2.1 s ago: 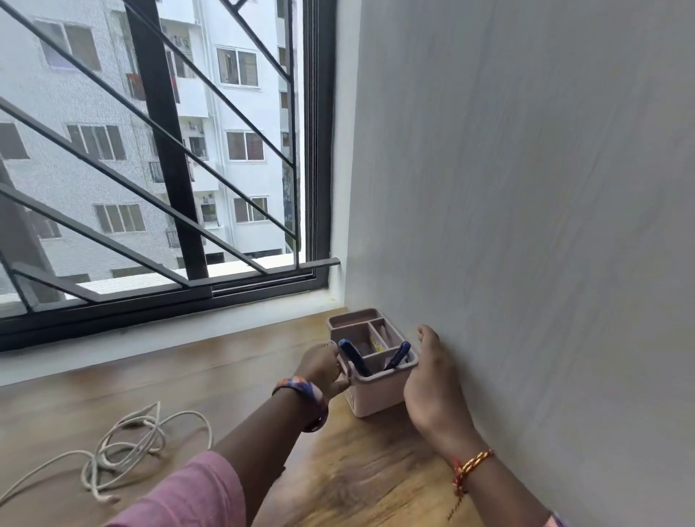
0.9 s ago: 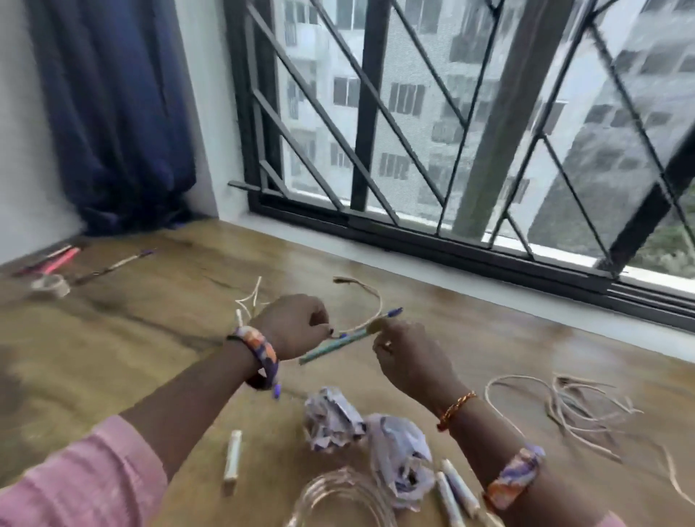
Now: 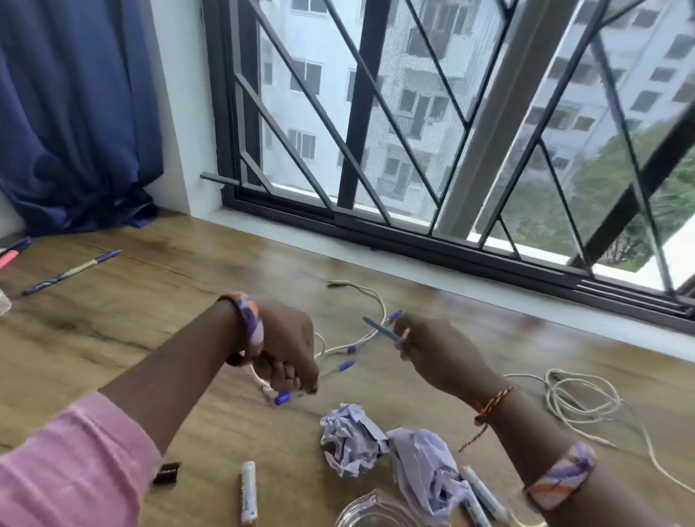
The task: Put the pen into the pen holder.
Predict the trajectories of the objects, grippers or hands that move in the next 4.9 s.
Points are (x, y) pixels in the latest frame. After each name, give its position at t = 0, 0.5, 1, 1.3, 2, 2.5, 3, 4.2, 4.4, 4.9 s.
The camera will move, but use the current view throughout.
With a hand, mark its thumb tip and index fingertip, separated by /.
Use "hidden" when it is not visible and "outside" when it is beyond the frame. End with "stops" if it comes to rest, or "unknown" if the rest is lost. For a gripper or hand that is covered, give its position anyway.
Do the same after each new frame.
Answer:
teal pen: (386, 331) (653, 328) outside outside hidden hidden hidden hidden hidden hidden
clear pen with blue cap: (315, 384) (621, 376) outside outside hidden hidden hidden hidden hidden hidden
clear pen with blue cap: (372, 334) (372, 334) (372, 334) (372, 334) (372, 334) (372, 334) (367, 334) (500, 364) (629, 371) outside
left hand: (311, 386)/(302, 386) (625, 396)/(608, 396) outside outside outside (440, 368)/(443, 360) (252, 419)/(238, 415) (514, 434)/(489, 422) (645, 426)/(616, 413) outside
right hand: (399, 337)/(392, 336) (621, 340)/(622, 336) outside outside outside (514, 386)/(506, 376) (385, 344)/(366, 329) (554, 377)/(523, 364) (686, 392)/(683, 390) outside

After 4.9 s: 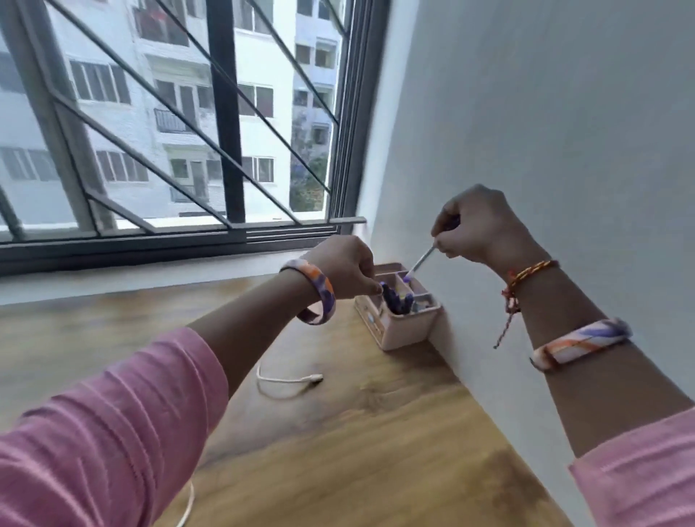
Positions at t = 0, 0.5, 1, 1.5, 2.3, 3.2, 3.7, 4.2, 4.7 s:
pink pen: hidden hidden hidden hidden hidden outside (357, 245) (371, 266) (363, 261)
patterned pen with blue cap: outside outside outside outside outside outside (403, 236) (388, 252) hidden
left hand: (379, 285)/(370, 284) (344, 285)/(334, 283) outside unknown
right hand: (447, 240)/(432, 239) (424, 254)/(415, 243) outside unknown

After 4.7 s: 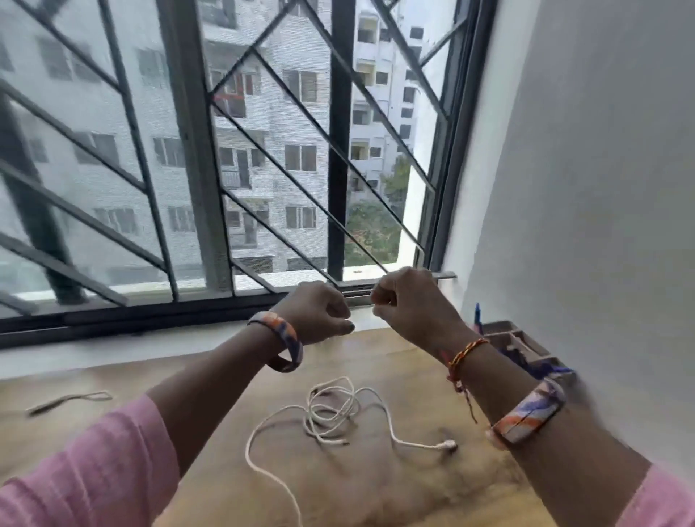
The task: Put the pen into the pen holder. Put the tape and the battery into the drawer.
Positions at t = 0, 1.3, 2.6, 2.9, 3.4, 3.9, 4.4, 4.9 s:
grey pen with dark blue cap: hidden outside (412, 290) (508, 304) (477, 320) stops
left hand: (352, 322)/(349, 317) outside (309, 335)/(310, 327) (429, 342)/(427, 332) (430, 333)/(427, 323) (258, 416)/(262, 398) outside outside
right hand: (376, 307)/(370, 304) outside (414, 279)/(409, 286) (522, 282)/(519, 294) (498, 282)/(501, 281) (302, 382)/(303, 378) outside outside

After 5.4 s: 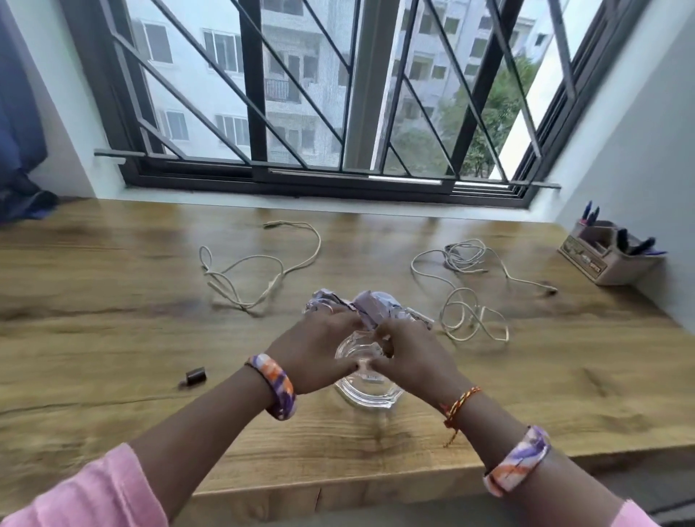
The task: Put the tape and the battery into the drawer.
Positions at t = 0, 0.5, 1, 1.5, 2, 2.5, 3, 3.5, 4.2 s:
white battery: hidden hidden (414, 330) (364, 383) (373, 364) stops
white battery: (420, 317) (420, 317) (420, 317) (420, 317) (414, 316) (367, 375) (371, 359) stops
wooden drawer: (250, 506) (250, 506) (250, 506) (250, 506) (250, 506) (250, 506) (250, 506) (250, 506) outside
left hand: (363, 363)/(374, 324) (319, 376)/(311, 343) (358, 309)/(358, 305) (362, 315)/(361, 314) (349, 365)/(331, 373) (337, 380)/(319, 388) (264, 383)/(253, 389) outside/(234, 523) outside/(110, 520)
right hand: (371, 357)/(377, 344) (384, 328)/(381, 322) (420, 329)/(423, 327) (383, 372)/(375, 370) (428, 311)/(422, 307) (381, 375)/(375, 374) (384, 342)/(377, 340) (236, 515)/(225, 506) outside/(291, 510)

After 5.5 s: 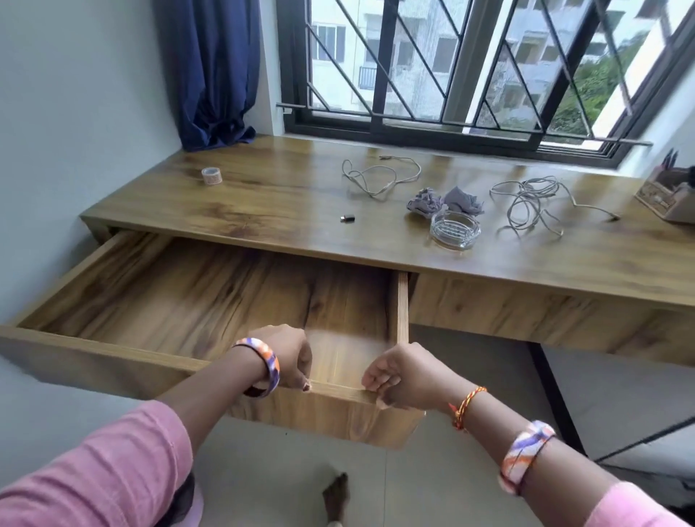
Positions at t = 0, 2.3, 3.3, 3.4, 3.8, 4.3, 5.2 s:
white battery: hidden hidden (320, 459) (321, 476) (334, 515) stops
white battery: hidden hidden (331, 461) (332, 479) (345, 517) stops
white battery: hidden hidden (342, 463) (344, 479) (357, 517) stops
clear glass dish: (455, 229) (453, 230) (329, 461) (332, 478) (342, 517) stops
wooden drawer: (223, 326) (195, 404) stops
left hand: (311, 382)/(302, 377) (431, 227)/(432, 229) (288, 471)/(291, 458) (293, 487)/(293, 464) (309, 504)/(302, 504) (308, 446)/(301, 449) (245, 208)/(246, 198)
right hand: (384, 402)/(363, 385) (469, 240)/(470, 244) (338, 409)/(315, 400) (340, 422)/(315, 418) (350, 451)/(336, 447) (351, 428)/(332, 408) (346, 231)/(346, 217)

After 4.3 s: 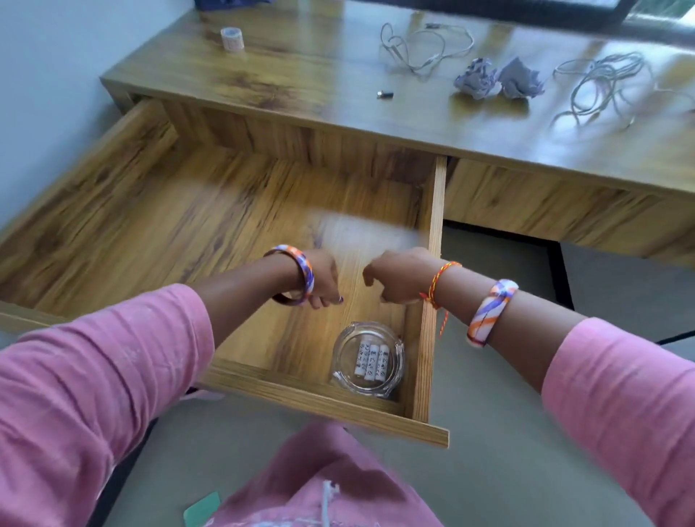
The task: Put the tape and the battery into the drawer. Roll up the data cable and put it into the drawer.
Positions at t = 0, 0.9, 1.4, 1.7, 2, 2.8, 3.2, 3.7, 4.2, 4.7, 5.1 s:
small tape roll: (231, 39) (231, 39) (238, 40) (279, 64) (339, 216) (367, 291) (368, 294) (368, 294) hidden hidden hidden
small black adapter: (384, 95) hidden hidden (351, 97) (382, 216) (394, 319) (394, 319) (394, 319) hidden hidden hidden
left hand: (342, 300)/(334, 304) (274, 74)/(274, 63) (236, 44)/(237, 51) (275, 68)/(277, 62) (335, 228)/(338, 225) (361, 292)/(369, 278) (364, 278)/(375, 260) (481, 176)/(483, 169) (575, 106)/(573, 100) (648, 48)/(644, 34) (615, 48)/(616, 54)
right hand: (381, 290)/(363, 275) (384, 106)/(384, 92) (357, 97)/(349, 89) (354, 110)/(349, 93) (386, 218)/(375, 215) (389, 281)/(389, 283) (401, 254)/(391, 253) (517, 202)/(508, 198) (624, 148)/(607, 150) (678, 105)/(665, 101) (628, 101)/(613, 92)

